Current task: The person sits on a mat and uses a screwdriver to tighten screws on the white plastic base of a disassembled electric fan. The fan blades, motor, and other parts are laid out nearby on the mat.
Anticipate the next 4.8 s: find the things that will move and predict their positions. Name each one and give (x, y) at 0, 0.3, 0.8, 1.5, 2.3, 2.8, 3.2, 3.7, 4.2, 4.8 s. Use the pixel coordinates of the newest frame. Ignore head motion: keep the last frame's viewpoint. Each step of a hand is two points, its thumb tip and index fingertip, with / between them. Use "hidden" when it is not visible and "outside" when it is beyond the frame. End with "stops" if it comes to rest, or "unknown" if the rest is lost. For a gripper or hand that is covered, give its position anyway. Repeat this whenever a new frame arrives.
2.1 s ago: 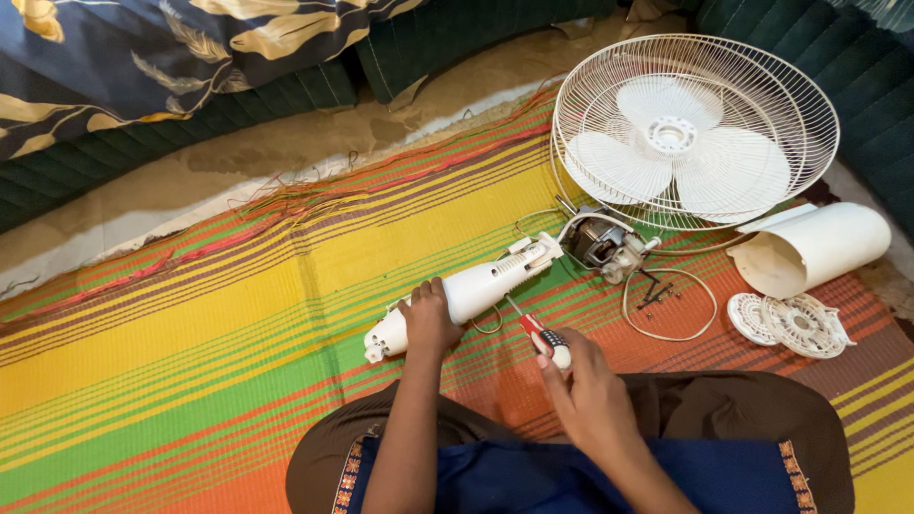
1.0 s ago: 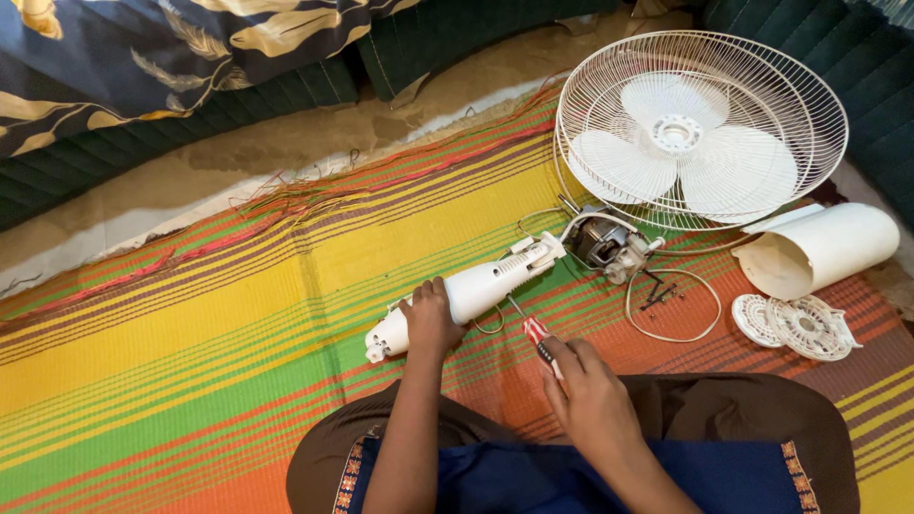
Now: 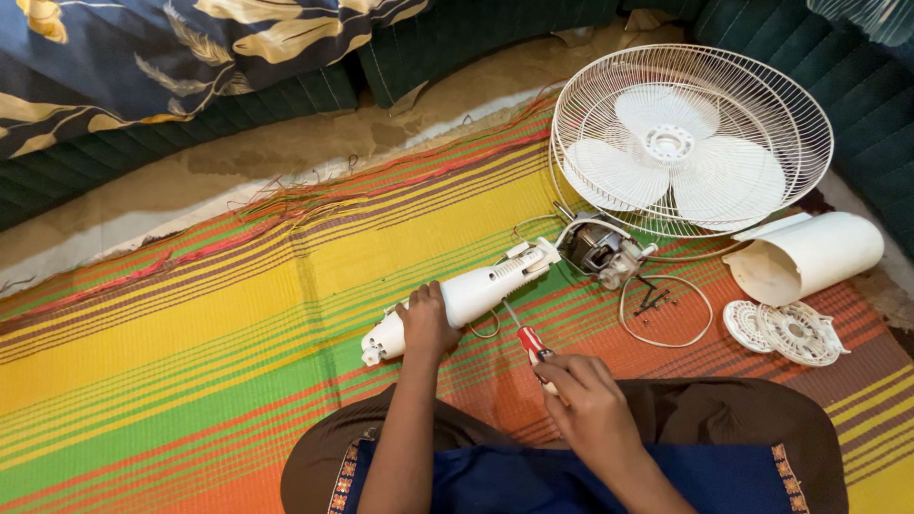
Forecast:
screwdriver with flag-patterned handle: (530, 340) (532, 322) (525, 318) (531, 334) (534, 342) (530, 342) (525, 342) (534, 341) stops
left hand: (459, 331)/(434, 290) (462, 331)/(434, 290) (491, 337)/(459, 271) (532, 359)/(532, 329) (539, 359)/(536, 338) (525, 363)/(528, 340) (524, 361)/(525, 337) (542, 362)/(535, 343) (528, 356)/(538, 336) (527, 356)/(531, 333)
right hand: (547, 390)/(540, 364) (545, 352)/(547, 320) (559, 355)/(528, 332) (540, 375)/(542, 344) (542, 383)/(559, 357) (559, 390)/(540, 363) (548, 388)/(540, 362) (545, 383)/(544, 360) (554, 398)/(535, 384) (551, 392)/(551, 364)

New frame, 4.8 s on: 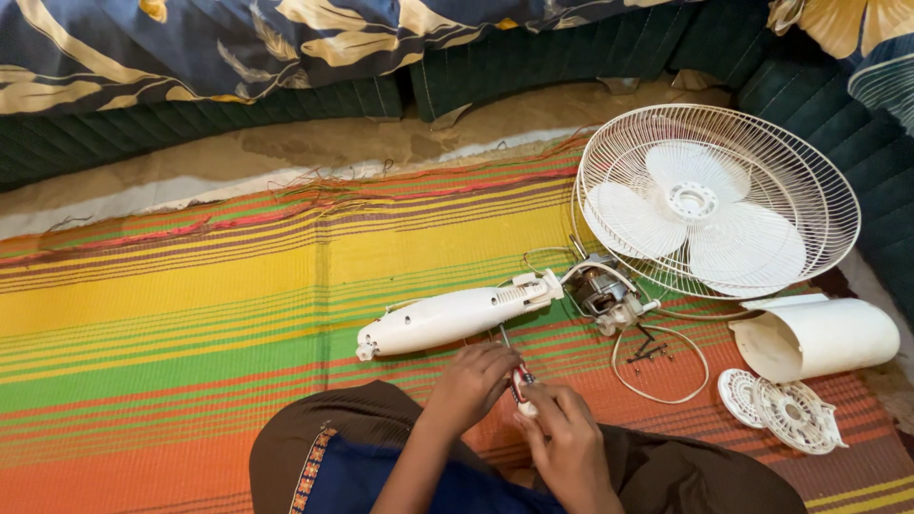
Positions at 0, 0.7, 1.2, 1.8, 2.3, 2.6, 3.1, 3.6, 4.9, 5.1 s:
screwdriver with flag-patterned handle: (516, 367) (514, 367) (515, 369) (518, 365) (520, 366) (517, 366) (521, 368) (519, 363) (516, 340) (513, 342)
left hand: (509, 377)/(517, 356) (514, 379)/(516, 362) (516, 380)/(522, 361) (511, 383)/(526, 358) (463, 353)/(451, 297) (442, 326)/(449, 290) (440, 331)/(448, 285) (442, 332)/(448, 285) (439, 323)/(449, 284) (440, 324)/(449, 284)
right hand: (522, 415)/(527, 388) (522, 417)/(521, 393) (517, 411)/(527, 382) (536, 423)/(520, 389) (520, 403)/(527, 374) (514, 403)/(520, 380) (520, 409)/(526, 385) (517, 401)/(523, 378) (513, 369)/(519, 346) (520, 388)/(507, 354)

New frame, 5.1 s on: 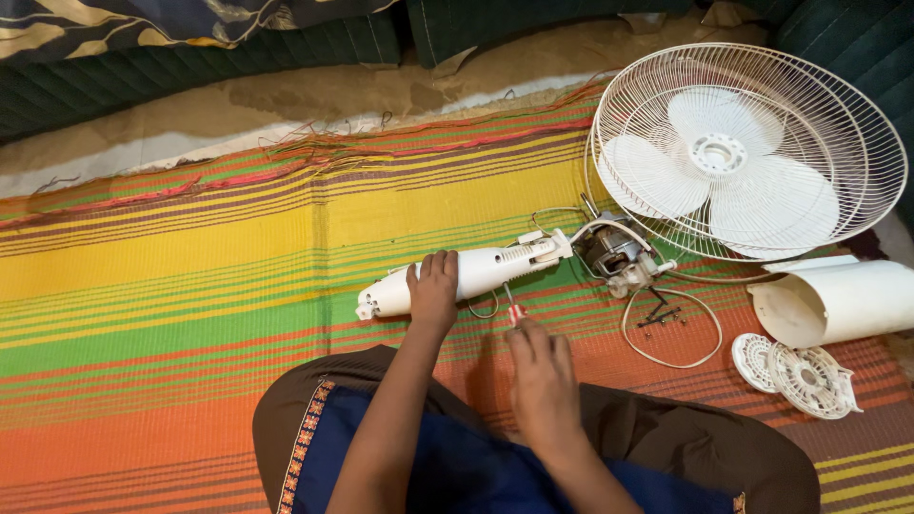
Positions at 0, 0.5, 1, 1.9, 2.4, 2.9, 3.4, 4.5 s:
screwdriver with flag-patterned handle: (517, 317) (516, 331) (516, 335) (516, 329) (511, 331) (512, 338) stops
left hand: (443, 295)/(451, 253) (500, 350)/(514, 309) (507, 339)/(514, 319) (515, 341)/(517, 329) (514, 342)/(525, 324) (504, 342)/(518, 325) (511, 342)/(521, 333) (510, 336)/(520, 322)
right hand: (523, 365)/(510, 330) (529, 380)/(507, 356) (507, 379)/(534, 342) (515, 372)/(523, 346) (517, 382)/(506, 356) (515, 384)/(520, 356) (509, 386)/(529, 356) (519, 385)/(531, 358)

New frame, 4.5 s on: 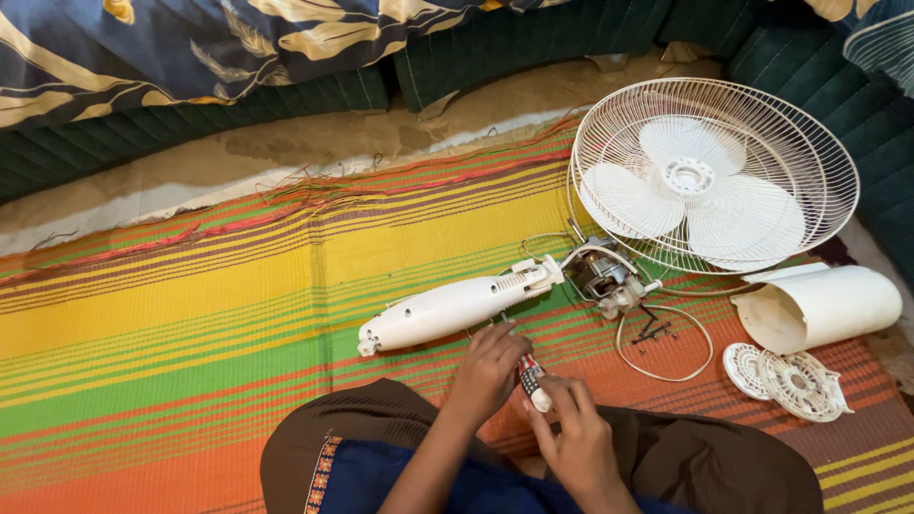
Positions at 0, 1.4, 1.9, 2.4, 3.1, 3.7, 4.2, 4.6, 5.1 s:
screwdriver with flag-patterned handle: (524, 361) (526, 360) (522, 361) (520, 358) (516, 353) (516, 362) (526, 352) (517, 347) (517, 305)
left hand: (518, 359)/(527, 345) (520, 365)/(527, 347) (519, 367)/(532, 347) (514, 356)/(519, 342) (506, 353)/(508, 339) (510, 359)/(521, 342) (476, 349)/(465, 291) (458, 332)/(460, 279) (442, 320)/(458, 278)
right hand: (533, 406)/(542, 379) (533, 401)/(549, 368) (528, 408)/(535, 374) (526, 401)/(539, 368) (522, 406)/(535, 369) (519, 413)/(517, 381) (537, 395)/(544, 366) (520, 392)/(508, 375) (533, 325)/(516, 297)

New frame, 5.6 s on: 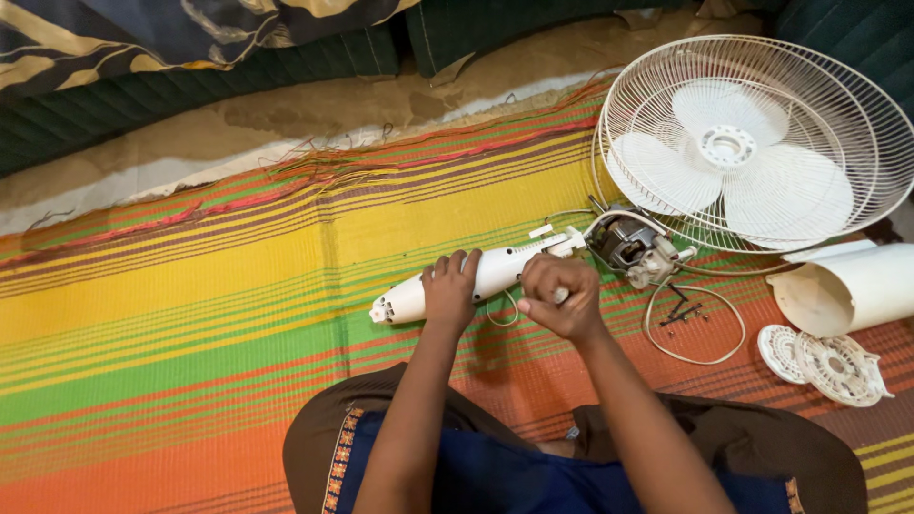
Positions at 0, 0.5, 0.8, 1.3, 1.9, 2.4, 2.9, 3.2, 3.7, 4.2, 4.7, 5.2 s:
screwdriver with flag-patterned handle: (540, 287) (534, 285) (533, 288) (533, 293) (533, 297) (532, 309) (541, 322) (540, 321) (538, 327) (540, 328) (538, 330) (534, 335)
right hand: (521, 301)/(555, 306) (522, 281)/(543, 278) (531, 327)/(538, 307) (524, 312)/(538, 294) (534, 323)/(540, 302) (539, 357)/(535, 329) (558, 351)/(564, 331) (566, 350)/(544, 350) (543, 364)/(548, 342) (558, 383)/(556, 336) (553, 351)/(548, 341) (534, 365)/(533, 366)

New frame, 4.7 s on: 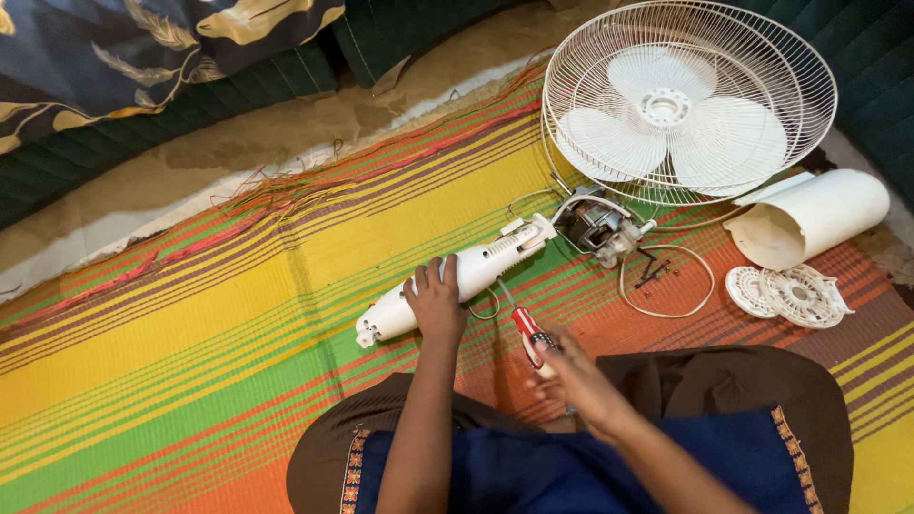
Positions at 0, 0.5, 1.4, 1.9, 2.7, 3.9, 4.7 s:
screwdriver with flag-patterned handle: (524, 324) (522, 329) (533, 333) (549, 341) (542, 326) (520, 308) (517, 313)
right hand: (542, 343)/(536, 333) (527, 359)/(526, 360) (539, 373)/(554, 336) (558, 381)/(552, 374) (552, 357)/(563, 334) (531, 325)/(530, 300) (520, 347)/(524, 322)

